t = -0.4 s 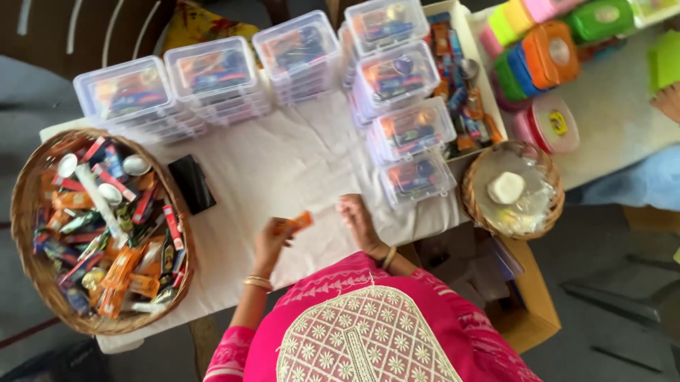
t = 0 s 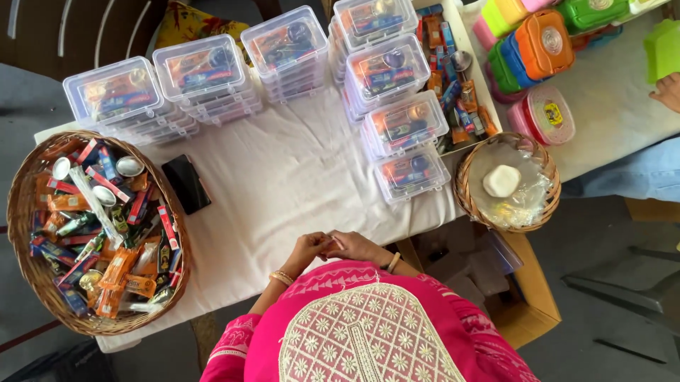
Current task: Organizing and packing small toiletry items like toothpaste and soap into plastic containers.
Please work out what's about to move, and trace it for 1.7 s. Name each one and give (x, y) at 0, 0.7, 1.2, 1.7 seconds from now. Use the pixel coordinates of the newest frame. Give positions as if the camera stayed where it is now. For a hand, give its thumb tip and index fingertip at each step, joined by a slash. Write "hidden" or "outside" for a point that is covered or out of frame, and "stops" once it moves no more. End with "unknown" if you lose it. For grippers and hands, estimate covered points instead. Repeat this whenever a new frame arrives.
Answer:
small pale pink cloth: (363, 198) (409, 178) (444, 180) (464, 165)
left hand: (330, 243)/(332, 246) (296, 220)/(300, 219) (285, 220)/(289, 220) (282, 224)/(287, 224)
right hand: (326, 256)/(325, 239) (407, 180)/(408, 162) (436, 179)/(439, 163) (479, 166)/(477, 151)

